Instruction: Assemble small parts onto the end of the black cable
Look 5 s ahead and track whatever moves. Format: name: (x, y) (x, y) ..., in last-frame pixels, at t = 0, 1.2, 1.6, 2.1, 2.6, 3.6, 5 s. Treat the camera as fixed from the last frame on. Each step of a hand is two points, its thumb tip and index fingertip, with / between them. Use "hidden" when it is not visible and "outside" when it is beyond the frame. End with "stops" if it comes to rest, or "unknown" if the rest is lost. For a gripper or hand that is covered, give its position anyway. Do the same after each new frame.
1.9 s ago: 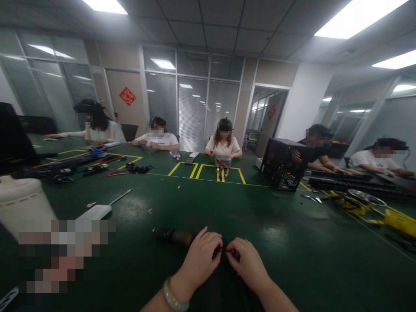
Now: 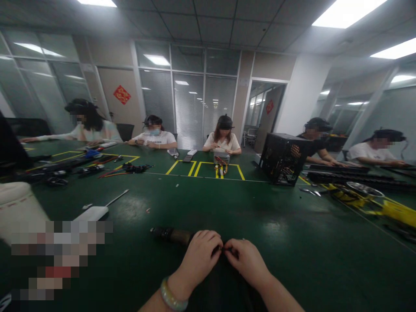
left hand: (218, 250)/(222, 249) (219, 250)/(222, 248) (219, 249)/(222, 247) (219, 250)/(223, 244) (218, 250)/(222, 248) (219, 249)/(222, 249) (210, 252)/(225, 238)
right hand: (228, 253)/(226, 252) (229, 252)/(225, 251) (230, 251)/(226, 250) (229, 251)/(227, 249) (229, 252)/(227, 250) (229, 252)/(226, 249) (224, 243)/(223, 239)

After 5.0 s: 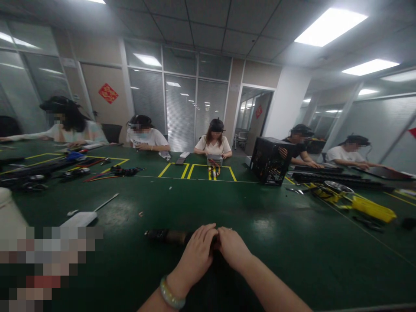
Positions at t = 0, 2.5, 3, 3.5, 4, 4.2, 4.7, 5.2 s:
black electric screwdriver with cable: (182, 237) hidden (367, 270) (250, 250) (204, 253) (203, 253) (203, 252) (189, 244)
left hand: (205, 249)/(219, 235) (212, 252)/(219, 250) (213, 253)/(220, 250) (222, 267)/(229, 248) (225, 279)/(230, 255) (226, 279)/(230, 257) (227, 277)/(233, 255) (215, 251)/(216, 235)

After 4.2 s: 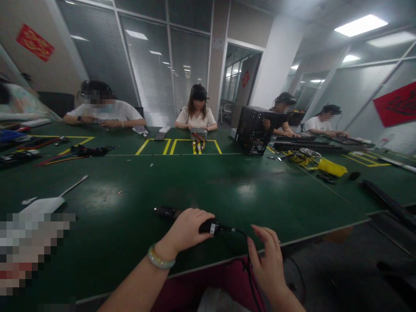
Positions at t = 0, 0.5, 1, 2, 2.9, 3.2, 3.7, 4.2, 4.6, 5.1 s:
black electric screwdriver with cable: (189, 219) (189, 219) (174, 215) (169, 216) (165, 216) stops
left hand: (212, 236)/(215, 219) (212, 234)/(217, 217) (201, 216)/(202, 203) (201, 215)/(204, 211) (198, 217)/(201, 212) (199, 217)/(201, 213) (200, 218)/(201, 215) (200, 219)/(202, 217) (200, 219)/(203, 218) (200, 220)/(201, 220)
right hand: (252, 241)/(253, 228) (245, 273)/(237, 254) (225, 220)/(226, 223) (211, 209)/(209, 208) (209, 214)/(207, 214) (208, 214)/(206, 214) (207, 218)/(205, 216) (207, 220)/(205, 219) (207, 220)/(205, 218) (207, 222)/(206, 222)

